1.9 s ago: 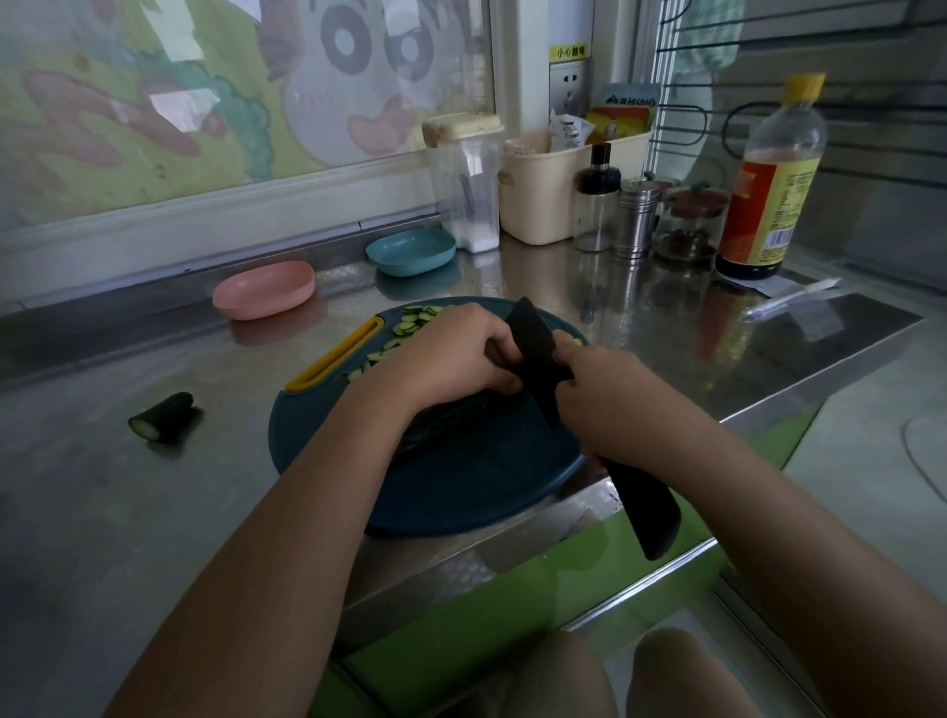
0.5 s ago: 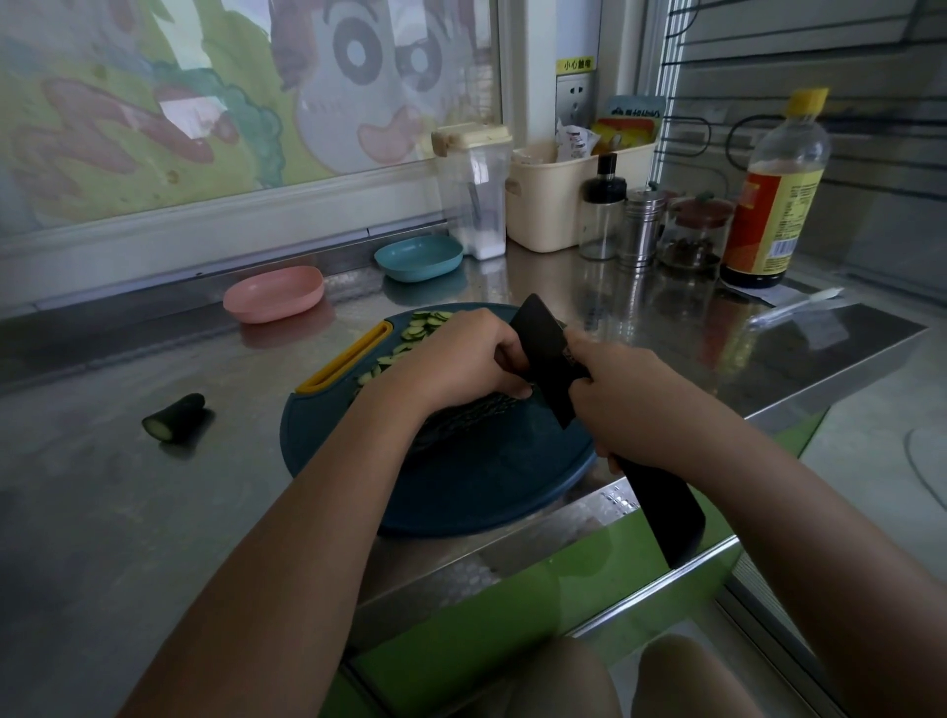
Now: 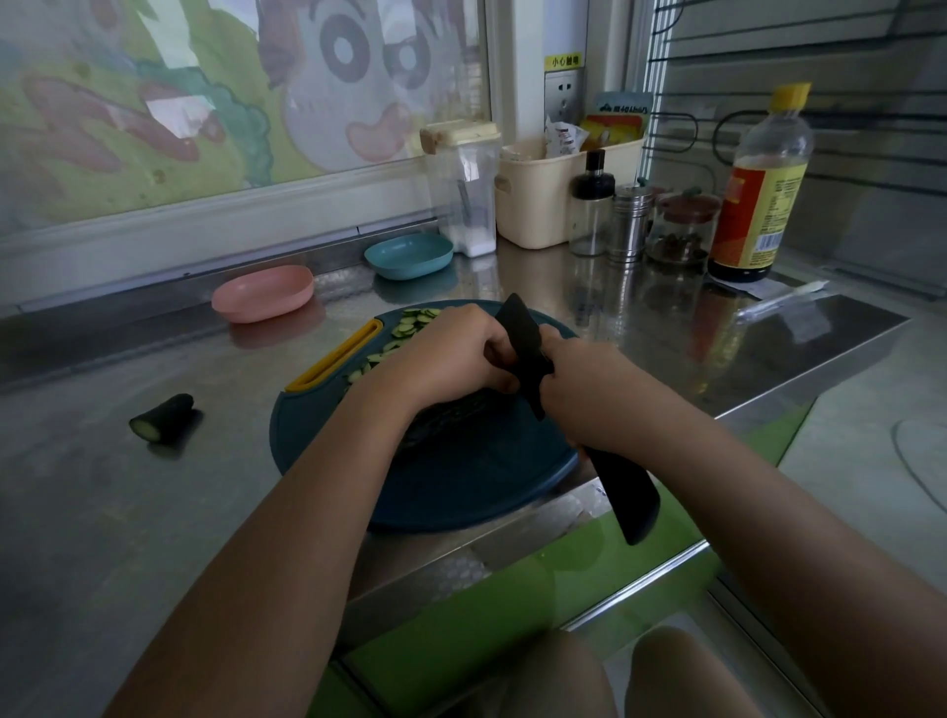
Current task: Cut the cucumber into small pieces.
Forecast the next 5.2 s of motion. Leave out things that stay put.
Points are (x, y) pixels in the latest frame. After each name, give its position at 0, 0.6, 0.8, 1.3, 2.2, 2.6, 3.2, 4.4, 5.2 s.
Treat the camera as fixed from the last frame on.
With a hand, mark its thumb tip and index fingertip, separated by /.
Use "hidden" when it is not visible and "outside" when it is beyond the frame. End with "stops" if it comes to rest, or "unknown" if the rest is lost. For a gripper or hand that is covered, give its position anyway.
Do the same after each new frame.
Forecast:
right hand: (549, 377)/(535, 350) (573, 374)/(546, 350) (568, 377)/(546, 354) (572, 374)/(544, 341) (535, 386)/(538, 328) (569, 380)/(547, 349) (559, 384)/(541, 346) (562, 385)/(540, 353) (559, 388)/(542, 371)

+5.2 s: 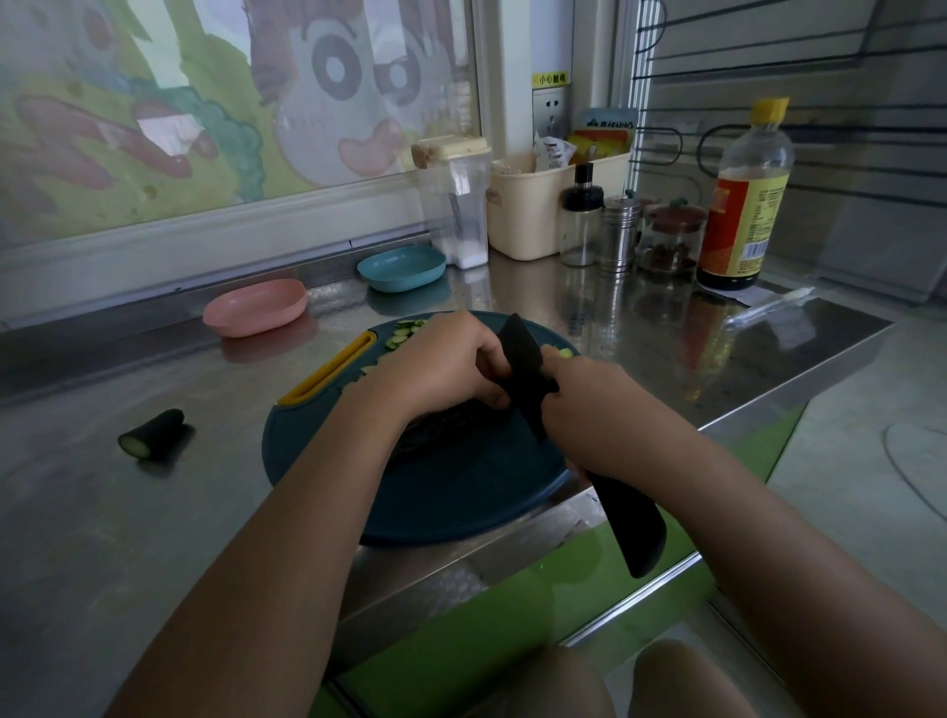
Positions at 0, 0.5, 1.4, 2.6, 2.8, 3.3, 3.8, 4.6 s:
right hand: (554, 396)/(537, 380) (557, 390)/(537, 368) (559, 390)/(539, 371) (542, 402)/(529, 373) (555, 394)/(536, 369) (548, 394)/(532, 366) (526, 398)/(525, 359) (545, 395)/(534, 366)

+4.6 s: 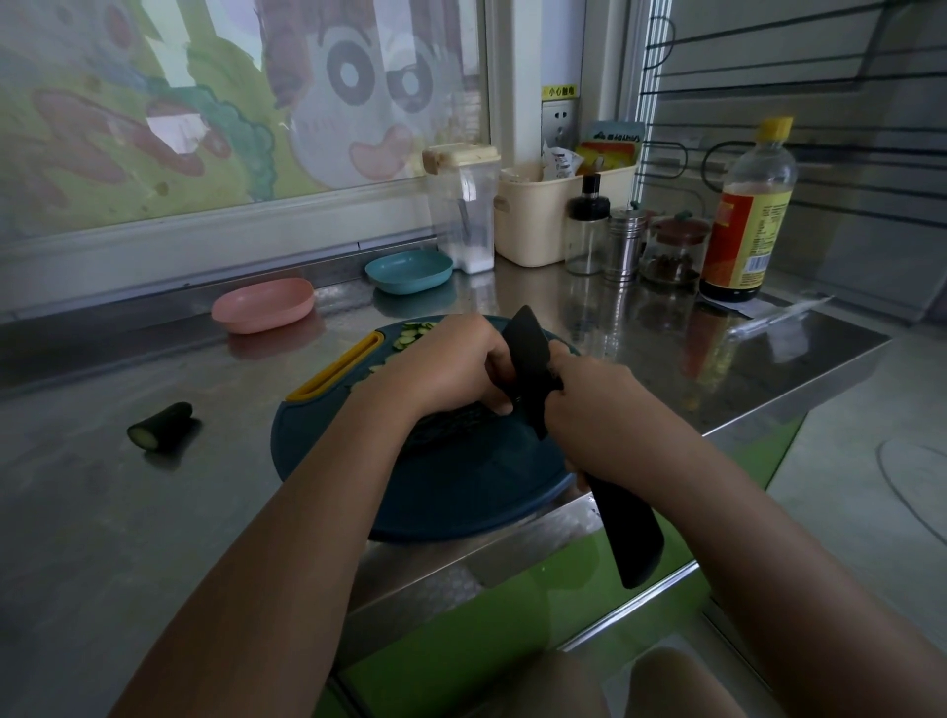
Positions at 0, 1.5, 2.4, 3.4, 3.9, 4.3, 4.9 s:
black kitchen knife: (553, 412) (545, 410) (559, 326) (546, 289) (620, 301) (593, 312) (589, 316)
pile of cucumber slices: (573, 372) (573, 372) (573, 372) (573, 372) (573, 372) (596, 365) (519, 369)
left hand: (511, 410)/(521, 388) (511, 408)/(518, 392) (429, 280)/(438, 256) (472, 353)/(482, 282) (543, 355)/(494, 295) (605, 436)/(601, 338) (530, 361)/(526, 347)
right hand: (554, 397)/(543, 369) (535, 396)/(536, 363) (549, 319)/(546, 294) (547, 290)/(542, 254) (624, 311)/(648, 289) (596, 320)/(618, 302) (595, 322)/(616, 307)

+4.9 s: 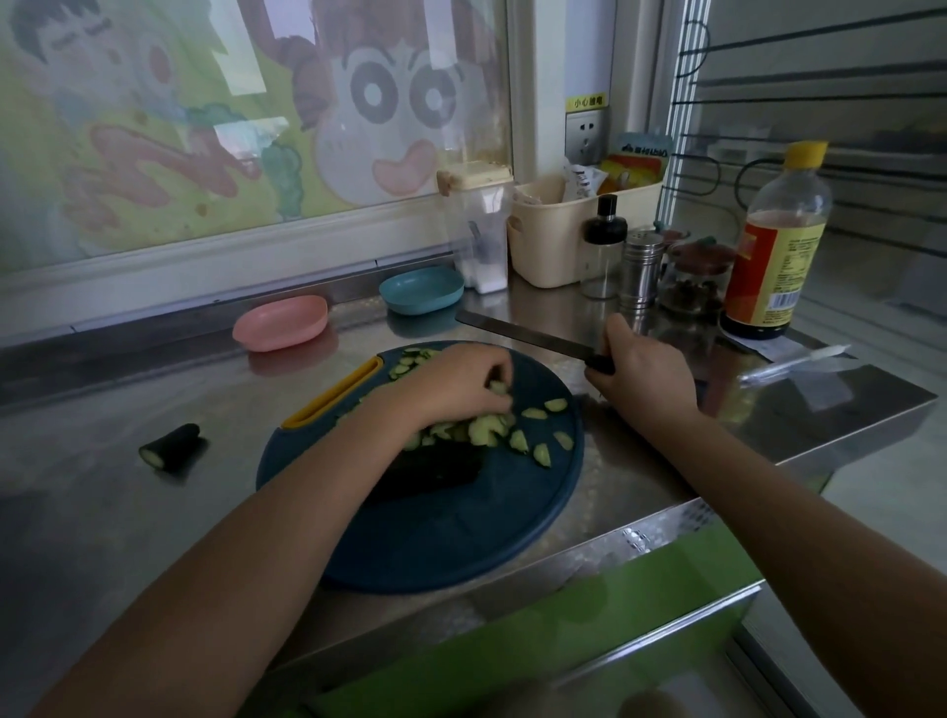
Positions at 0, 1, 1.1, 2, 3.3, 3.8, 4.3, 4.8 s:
black kitchen knife: (583, 355) (624, 327) (627, 338) (574, 388) (513, 331) (566, 358) (615, 361) (605, 394)
long cucumber piece: (414, 474) (414, 474) (414, 474) (368, 448) (392, 433) (386, 435) (493, 452) (483, 456)
pile of cucumber slices: (488, 420) (442, 420) (442, 414) (430, 401) (434, 413) (392, 405) stops
left hand: (515, 402)/(513, 386) (479, 382)/(485, 381) (468, 368)/(483, 364) (426, 435)/(421, 403) (452, 407)/(451, 377) (436, 398)/(428, 380) (552, 434)/(530, 421) (535, 414)/(518, 391)
right hand: (590, 361)/(611, 348) (641, 329)/(625, 322) (659, 332)/(637, 333) (582, 390)/(589, 382) (499, 344)/(531, 337) (561, 328)/(576, 356) (628, 360)/(629, 357) (599, 380)/(595, 355)

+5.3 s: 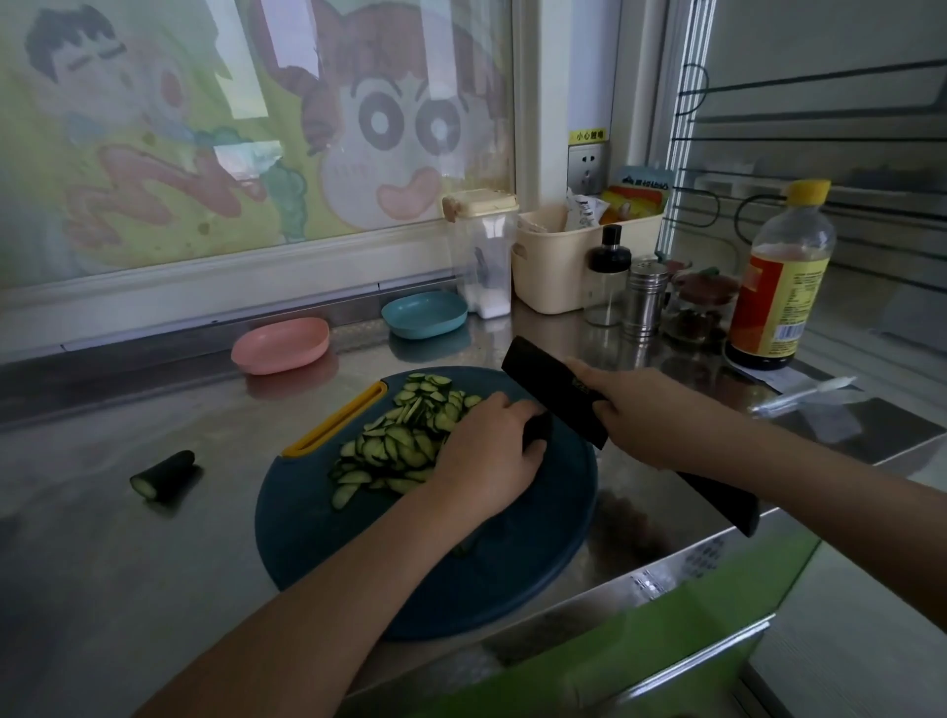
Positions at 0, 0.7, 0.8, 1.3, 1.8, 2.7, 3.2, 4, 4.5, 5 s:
black kitchen knife: (604, 417) (604, 419) (603, 419) (581, 428) (594, 417) (586, 431) (590, 418) (575, 431) (589, 424) (591, 425)
left hand: (548, 429)/(548, 390) (550, 431)/(553, 397) (550, 431)/(553, 397) (549, 432)/(551, 398) (548, 430)/(547, 404) (547, 431)/(548, 404) (547, 430)/(543, 407) (547, 435)/(545, 409) (547, 430)/(541, 408) (547, 432)/(538, 412)
right hand: (594, 391)/(559, 348) (588, 394)/(551, 357) (588, 394)/(549, 356) (574, 413)/(543, 366) (591, 390)/(552, 351) (575, 416)/(543, 371) (585, 399)/(551, 360) (569, 418)/(546, 386) (580, 407)/(546, 368) (582, 408)/(543, 364)

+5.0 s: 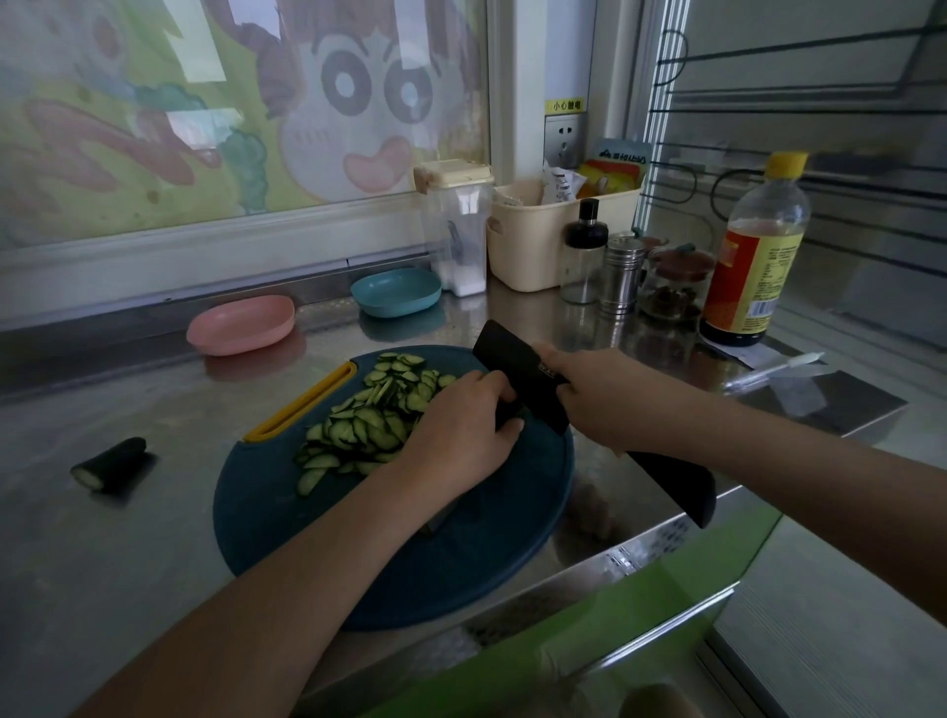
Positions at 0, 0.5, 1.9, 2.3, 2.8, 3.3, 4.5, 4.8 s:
black kitchen knife: (568, 403) (547, 414) (550, 417) (565, 408) (565, 408) (544, 418) (552, 412) (546, 422)
right hand: (559, 386)/(520, 341) (543, 402)/(520, 364) (541, 402)/(517, 367) (557, 386)/(523, 347) (554, 389)/(519, 344) (539, 407)/(516, 368) (541, 394)/(516, 357) (537, 409)/(517, 370)

